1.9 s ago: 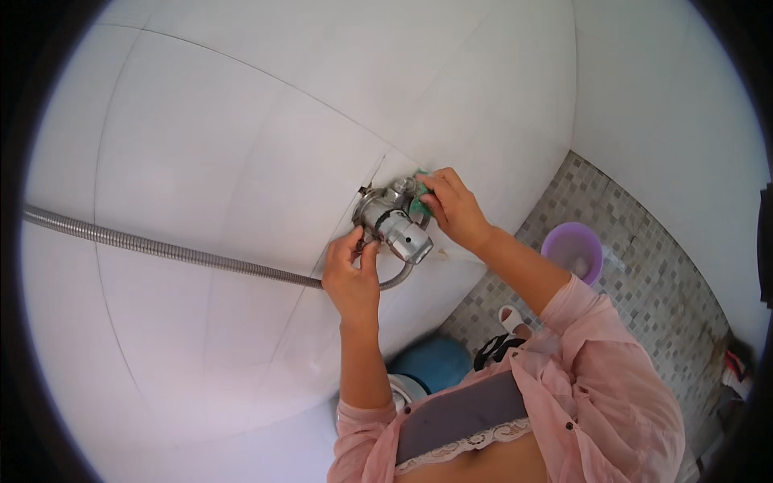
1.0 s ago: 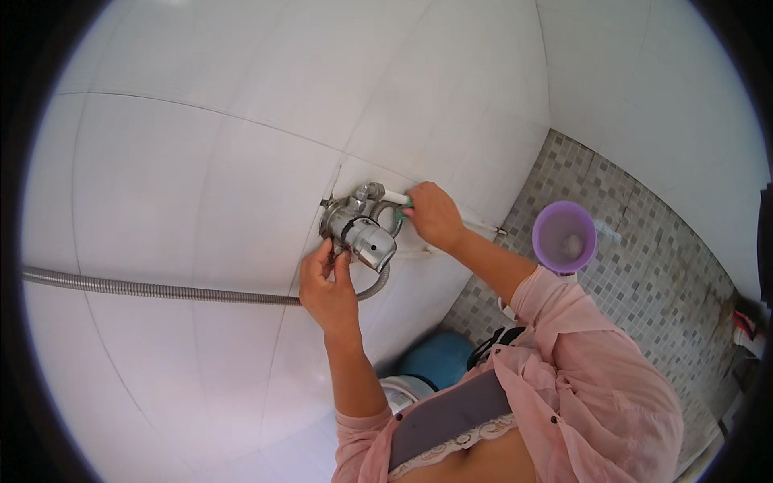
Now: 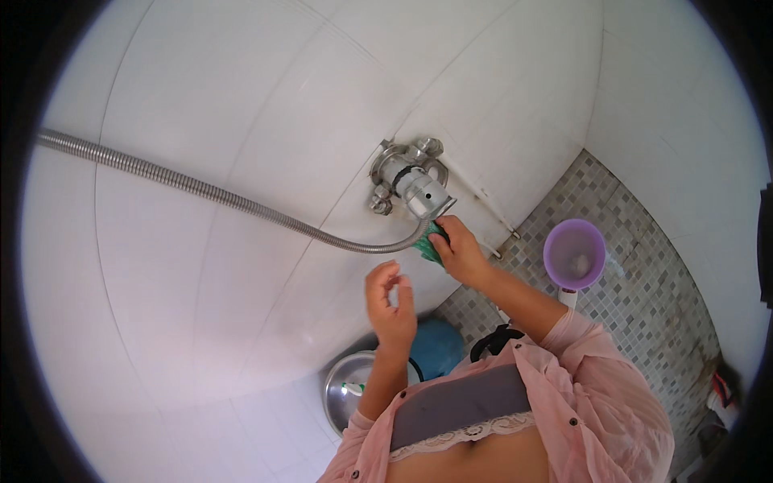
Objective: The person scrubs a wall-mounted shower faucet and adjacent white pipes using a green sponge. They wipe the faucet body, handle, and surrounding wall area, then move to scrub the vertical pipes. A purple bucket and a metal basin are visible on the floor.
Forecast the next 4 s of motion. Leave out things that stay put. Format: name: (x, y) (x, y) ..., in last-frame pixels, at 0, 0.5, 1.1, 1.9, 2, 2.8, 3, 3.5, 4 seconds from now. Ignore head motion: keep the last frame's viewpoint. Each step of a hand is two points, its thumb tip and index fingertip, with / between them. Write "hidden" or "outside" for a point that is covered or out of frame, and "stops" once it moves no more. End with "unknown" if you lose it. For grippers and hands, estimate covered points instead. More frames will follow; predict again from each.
green scouring sponge: (428, 244) (425, 241) (408, 214) (392, 214) (397, 211) (394, 230) (415, 227) (386, 227) (405, 226)
left hand: (407, 278)/(394, 263) (417, 246)/(416, 237) (394, 228)/(393, 222) (388, 240)/(381, 229) (393, 251)/(387, 240) (425, 282)/(426, 274) (430, 284)/(430, 277) stops
right hand: (434, 238)/(435, 218) (429, 233)/(429, 215) (444, 241)/(439, 229) (392, 219)/(408, 188) (390, 216)/(407, 191) (406, 217)/(410, 203) (423, 214)/(424, 207) (407, 215)/(408, 201) (416, 215)/(416, 207)

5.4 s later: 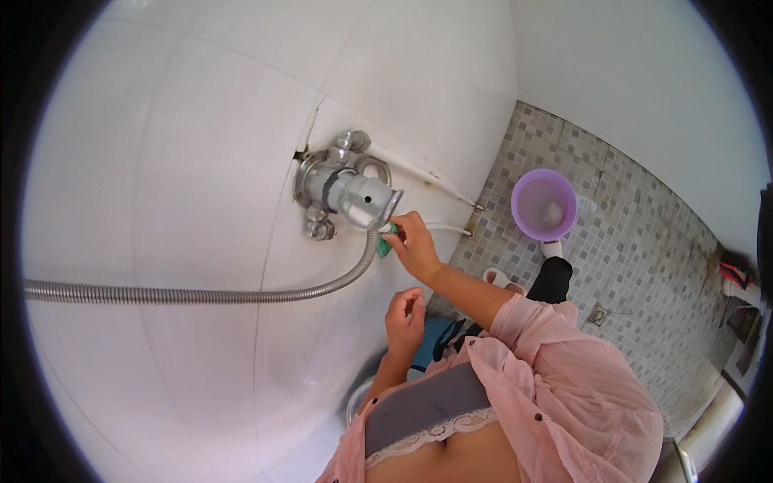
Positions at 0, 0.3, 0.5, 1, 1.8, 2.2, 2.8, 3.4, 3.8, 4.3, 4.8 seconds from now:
green scouring sponge: (386, 242) (361, 244) (397, 239) (405, 181) (427, 187) (431, 184) (433, 204) (435, 197) (440, 199) (443, 201) (441, 192)
left hand: (419, 299)/(418, 292) (419, 308)/(418, 301) (419, 308)/(419, 301) (422, 307)/(422, 298) (440, 305)/(441, 297) unknown
right hand: (385, 235)/(387, 222) (369, 241)/(370, 223) (402, 235)/(401, 223) (415, 178)/(413, 171) (429, 184)/(427, 176) (441, 171)/(437, 170) (427, 180)/(431, 184) (426, 179)/(436, 183) (424, 183)/(436, 182) (425, 186)/(436, 183) (432, 180)/(443, 176)

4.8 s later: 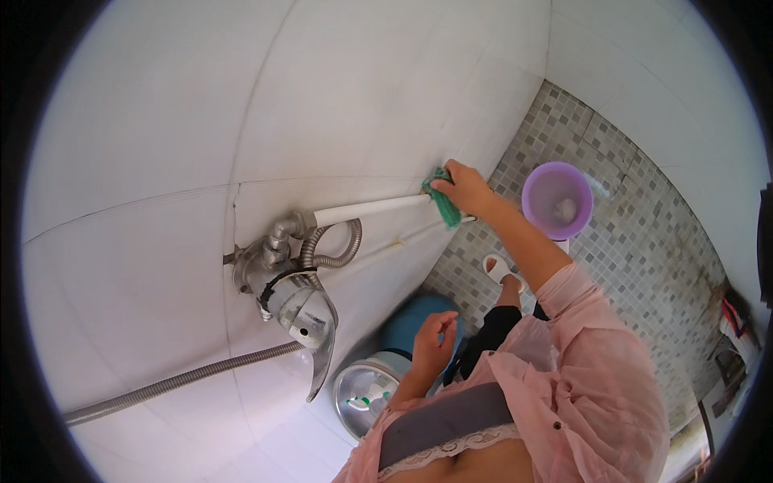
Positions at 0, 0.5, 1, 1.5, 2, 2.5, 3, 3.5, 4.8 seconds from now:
green scouring sponge: (442, 198) (438, 202) (441, 201) (451, 213) (450, 198) (423, 191) (417, 192) (436, 184) (424, 188)
left hand: (454, 323)/(455, 314) (452, 323)/(452, 314) (451, 320)/(452, 311) (449, 263)/(437, 250) (453, 229)/(454, 225) (418, 210)/(418, 204) (413, 205)/(422, 203) stops
right hand: (433, 184)/(446, 179) (426, 186)/(435, 190) (429, 187)/(435, 189) (444, 195)/(450, 197) (449, 201)/(448, 193) (434, 191)/(430, 186) (431, 193)/(427, 192) (451, 187)/(442, 174) (431, 192)/(426, 183)

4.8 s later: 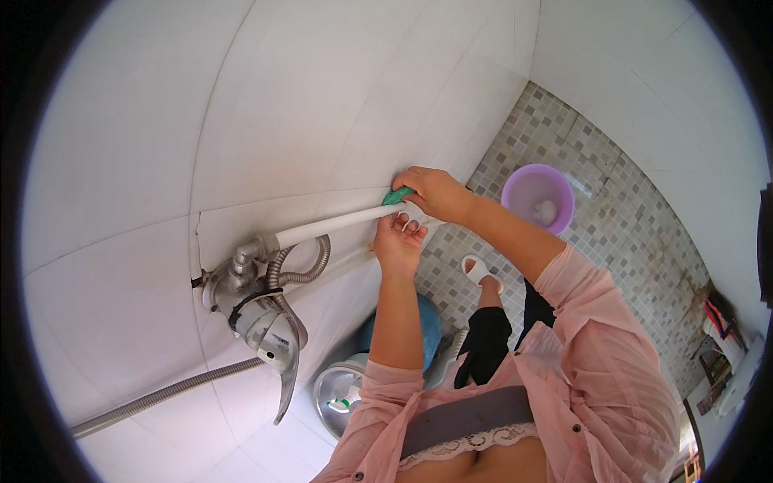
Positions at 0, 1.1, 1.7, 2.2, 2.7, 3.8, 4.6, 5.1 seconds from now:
green scouring sponge: (397, 196) (398, 212) (400, 205) (415, 198) (404, 201) (427, 179) (410, 206) (411, 193)
left hand: (387, 209)/(395, 215) (393, 224)/(397, 236) (397, 225)/(399, 239) (396, 216)/(399, 229) (400, 223)/(402, 236) (392, 232)/(397, 237) (417, 217)/(421, 210) (436, 279)/(435, 270)
right hand: (404, 200)/(399, 191) (413, 196)/(408, 189) (418, 194)/(416, 189) (432, 201)/(433, 197) (422, 202)/(421, 197) (455, 180)/(457, 176) (416, 207)/(417, 197) (405, 196)/(415, 197)

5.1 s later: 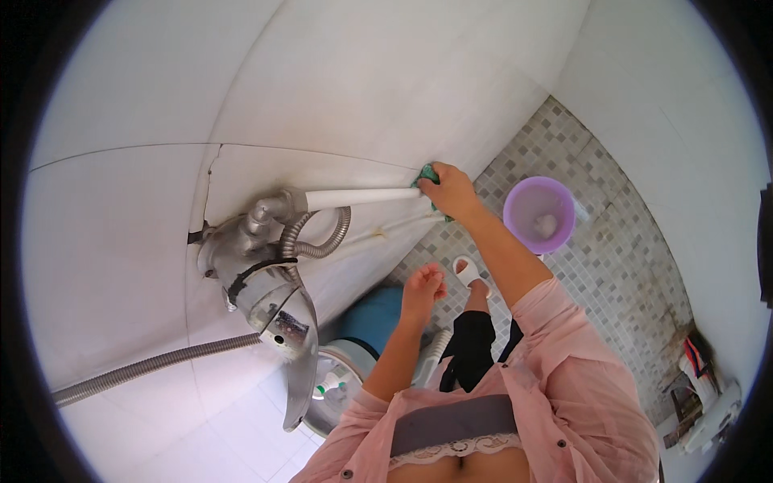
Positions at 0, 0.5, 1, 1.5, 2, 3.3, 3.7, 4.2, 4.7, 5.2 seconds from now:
green scouring sponge: (429, 181) (439, 186) (451, 187) (440, 190) (424, 181) (388, 228) (375, 231) (378, 221) (382, 227) (387, 224)
left hand: (437, 273)/(437, 265) (440, 283)/(440, 273) (442, 294)/(442, 286) (446, 297)/(447, 288) (445, 302)/(445, 293) (398, 290)/(398, 280) (359, 249)/(368, 242) (361, 240)/(368, 236) (372, 235)/(374, 232) (370, 240)/(375, 237)
right hand: (422, 183)/(431, 187) (421, 182)/(434, 184) (431, 185)/(440, 193) (428, 184)/(438, 194) (436, 186)/(428, 177) (403, 232)/(397, 224) (391, 232)/(378, 228) (383, 237)/(379, 230) (389, 230)/(386, 219) (393, 226)/(394, 216)

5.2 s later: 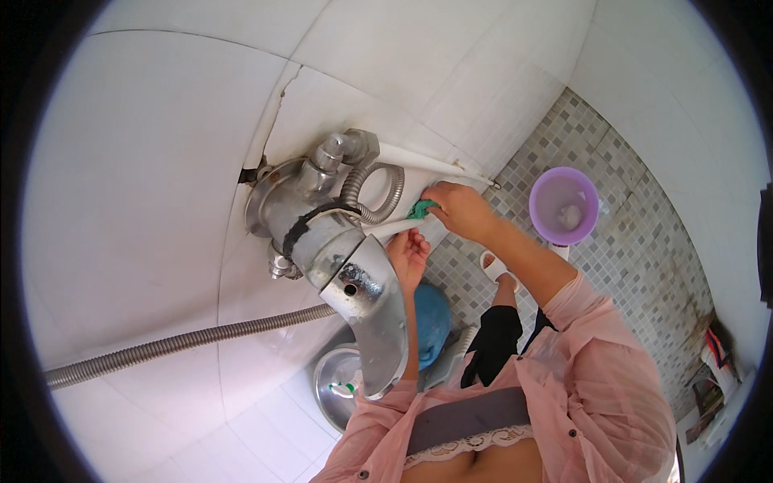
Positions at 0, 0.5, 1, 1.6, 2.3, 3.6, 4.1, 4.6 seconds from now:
green scouring sponge: (422, 210) (424, 204) (419, 209) (406, 219) (428, 210) (402, 227) (417, 216) (428, 221)
left hand: (404, 227)/(409, 225) (408, 224)/(410, 220) (404, 226)/(408, 223) (401, 226)/(405, 223) (408, 223)/(412, 225) (393, 238)/(398, 250) (404, 238)/(407, 250) (406, 230)/(410, 242)
right hand: (429, 211)/(429, 200) (429, 208)/(431, 192) (429, 209)/(429, 198) (414, 224)/(407, 213) (449, 210)/(448, 201) (420, 217)/(416, 206) (435, 210)/(431, 202) (444, 230)/(443, 223)

